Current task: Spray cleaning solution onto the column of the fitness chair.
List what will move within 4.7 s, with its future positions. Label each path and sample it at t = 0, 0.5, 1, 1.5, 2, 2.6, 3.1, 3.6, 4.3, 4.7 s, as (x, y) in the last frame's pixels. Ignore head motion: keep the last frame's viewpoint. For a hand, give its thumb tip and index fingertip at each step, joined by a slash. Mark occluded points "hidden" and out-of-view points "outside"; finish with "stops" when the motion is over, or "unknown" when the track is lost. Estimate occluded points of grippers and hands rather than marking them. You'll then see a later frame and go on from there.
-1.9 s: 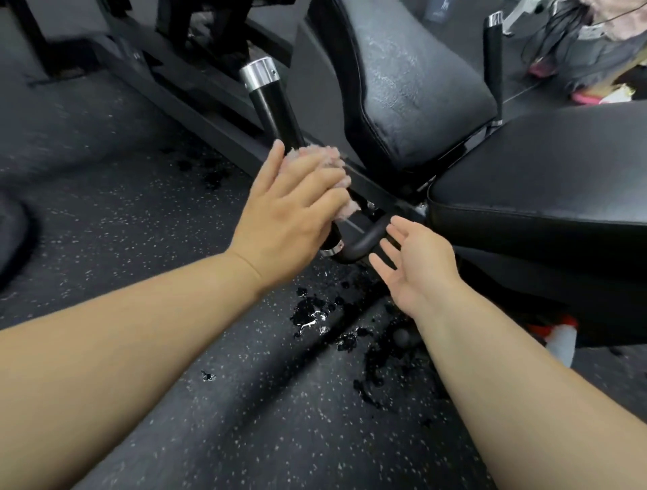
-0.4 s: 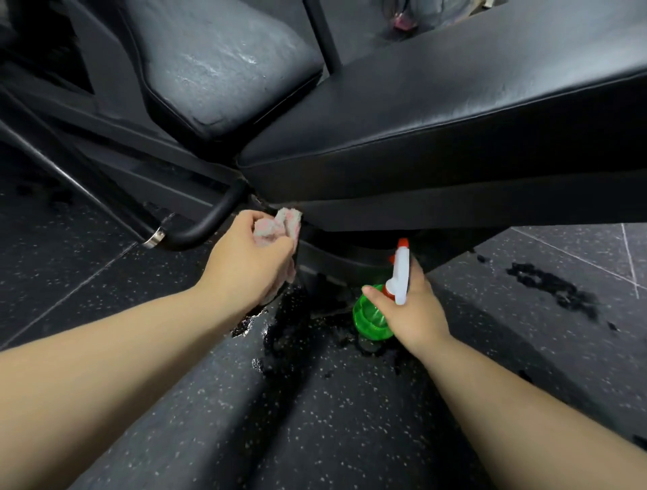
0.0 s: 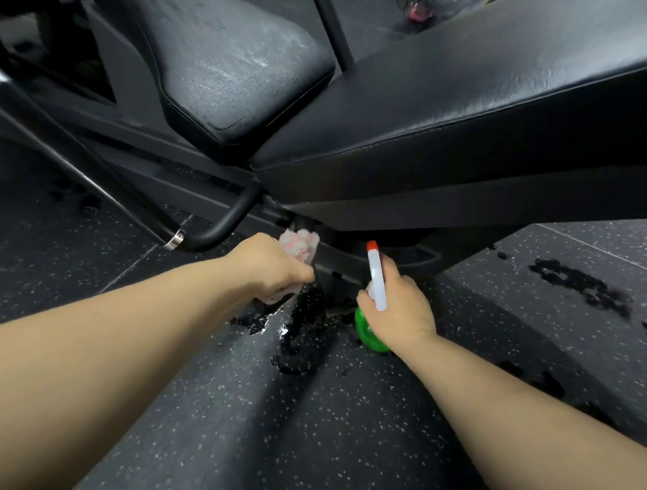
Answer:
pink and grey cloth: (297, 249) (245, 271) (227, 209) hidden hidden hidden hidden hidden outside (478, 86)
green spray bottle: (372, 321) (321, 330) (374, 361) hidden hidden hidden hidden hidden outside (506, 30)
left hand: (304, 280)/(298, 290) (276, 302)/(246, 315) (250, 212)/(256, 243) unknown
right hand: (364, 287)/(375, 248) (316, 289)/(326, 262) (335, 299)/(333, 283) unknown

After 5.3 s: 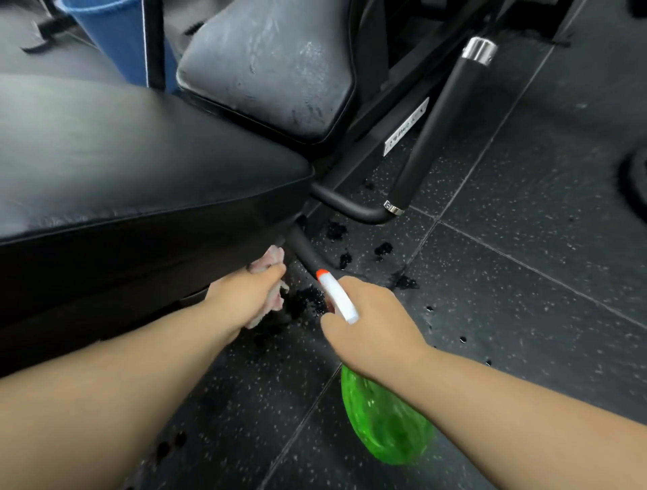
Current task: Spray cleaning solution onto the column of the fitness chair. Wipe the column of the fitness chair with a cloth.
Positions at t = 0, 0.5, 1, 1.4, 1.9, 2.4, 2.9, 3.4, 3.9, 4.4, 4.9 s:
pink and grey cloth: (271, 283) (280, 260) (318, 258) (332, 231) (374, 208) (457, 251) (455, 211) (308, 222) (320, 253) (333, 271) (334, 284)
green spray bottle: (384, 402) (410, 409) (421, 311) (443, 313) (487, 258) (476, 270) stops
left hand: (281, 266)/(279, 283) (293, 257)/(294, 282) (336, 260)/(325, 266) (349, 230)/(345, 236) (393, 203)/(391, 213) (452, 265)/(468, 231) (438, 243)/(452, 194) (279, 254)/(291, 254) (269, 243)/(279, 236) (288, 257)/(295, 253) (316, 256)/(338, 267)
right hand: (332, 309)/(338, 311) (352, 307)/(353, 314) (366, 234)/(354, 238) (385, 236)/(387, 239) (461, 179)/(465, 179) (472, 243)/(491, 213) (444, 216)/(443, 191) (303, 225)/(293, 237) (332, 251)/(306, 243) (345, 271)/(317, 270) (357, 297)/(323, 239)

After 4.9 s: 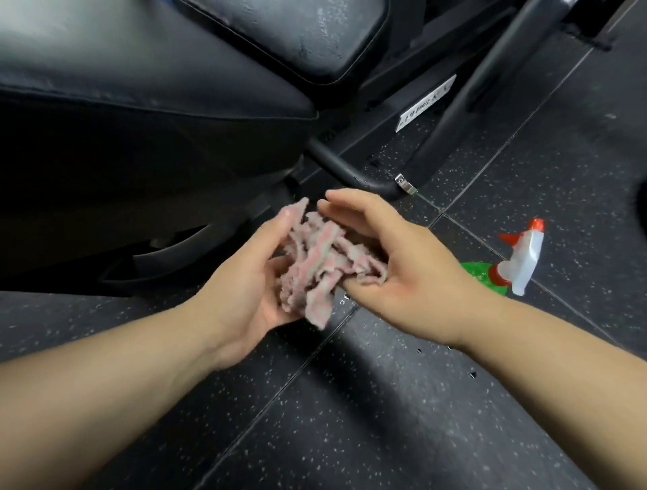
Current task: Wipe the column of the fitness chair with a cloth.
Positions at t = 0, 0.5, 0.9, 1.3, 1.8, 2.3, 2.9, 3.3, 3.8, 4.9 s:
pink and grey cloth: (321, 263) (273, 224) (291, 206) (287, 222) (299, 232) (288, 218) (360, 175) (355, 168) (349, 161) outside
left hand: (305, 224)/(330, 243) (277, 209)/(274, 208) (282, 188)/(302, 194) (294, 206)/(294, 211) (304, 215)/(310, 219) (302, 204)/(298, 209) (370, 163)/(369, 174) unknown
right hand: (348, 283)/(318, 203) (331, 264)/(322, 240) (350, 284)/(340, 256) (361, 288)/(359, 272) (378, 245)/(374, 242) (399, 246)/(395, 243) (459, 79)/(455, 92) (436, 114)/(446, 100) (435, 121)/(446, 107) (545, 3)/outside

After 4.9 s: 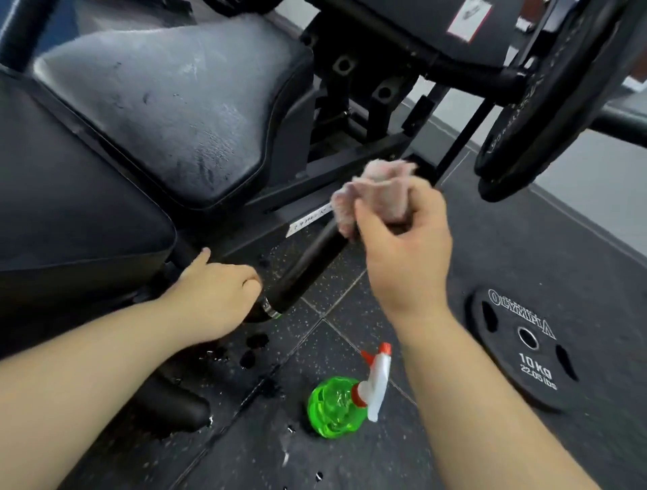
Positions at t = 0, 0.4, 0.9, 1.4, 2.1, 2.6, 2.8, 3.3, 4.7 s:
pink and grey cloth: (374, 194) (373, 193) (395, 180) (374, 176) (289, 281) (355, 173) (366, 153) (357, 171) (345, 276)
left hand: (253, 275)/(267, 291) (245, 280)/(248, 301) (247, 276)/(253, 300) (250, 277)/(255, 300) (248, 280)/(247, 303) (273, 277)/(285, 283) (300, 277)/(304, 267) (294, 280)/(298, 261) (322, 345)/(350, 296)
right hand: (364, 198)/(373, 188) (368, 210)/(378, 180) (389, 193)/(400, 169) (371, 188)/(378, 161) (298, 304)/(291, 269) (348, 172)/(354, 160) (363, 132)/(365, 145) (356, 146)/(344, 138) (343, 276)/(307, 277)

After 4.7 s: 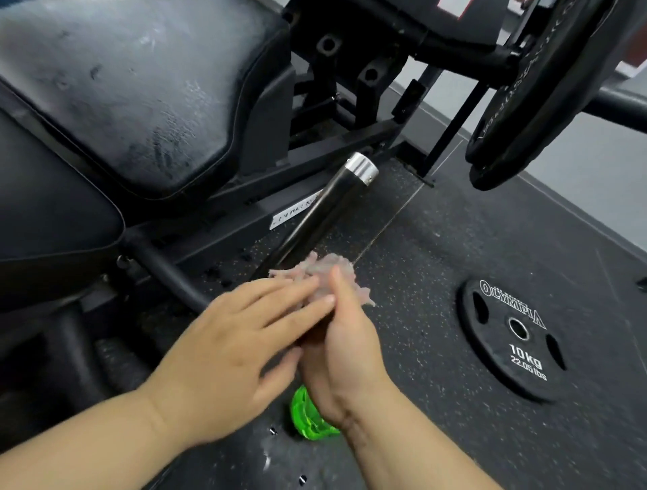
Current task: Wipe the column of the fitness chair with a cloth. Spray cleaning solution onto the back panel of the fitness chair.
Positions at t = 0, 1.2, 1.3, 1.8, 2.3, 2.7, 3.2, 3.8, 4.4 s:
pink and grey cloth: (321, 273) (318, 216) (300, 229) (321, 198) (261, 288) (304, 361) (366, 401) outside outside
green spray bottle: (312, 416) (312, 416) (312, 416) (312, 416) (312, 416) (312, 416) (369, 467) outside outside
left hand: (296, 349)/(327, 295) (333, 170)/(335, 218) (306, 198)/(310, 242) (344, 168)/(333, 208) (265, 243)/(263, 286) (295, 380)/(317, 344) (397, 437)/(391, 359) outside outside
right hand: (320, 272)/(278, 274) (348, 191)/(368, 150) (348, 190)/(369, 148) (346, 186)/(363, 148) (343, 218)/(369, 172) (376, 419)/(373, 360) (397, 394)/(406, 425) outside outside

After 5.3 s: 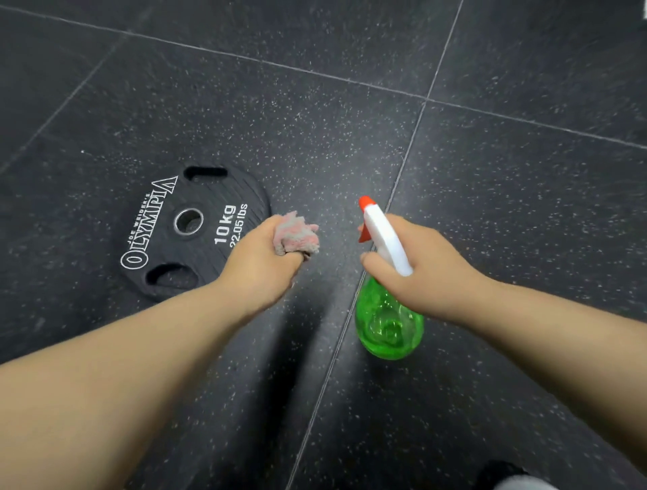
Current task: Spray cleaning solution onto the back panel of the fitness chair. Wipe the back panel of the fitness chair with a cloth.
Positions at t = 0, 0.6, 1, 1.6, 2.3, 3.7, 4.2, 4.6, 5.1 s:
pink and grey cloth: (295, 235) (213, 254) hidden hidden hidden hidden hidden hidden outside
green spray bottle: (388, 309) (385, 377) hidden hidden hidden hidden hidden hidden outside
left hand: (299, 253)/(307, 220) (230, 284)/(242, 232) unknown
right hand: (361, 248)/(360, 238) (340, 269)/(346, 242) unknown

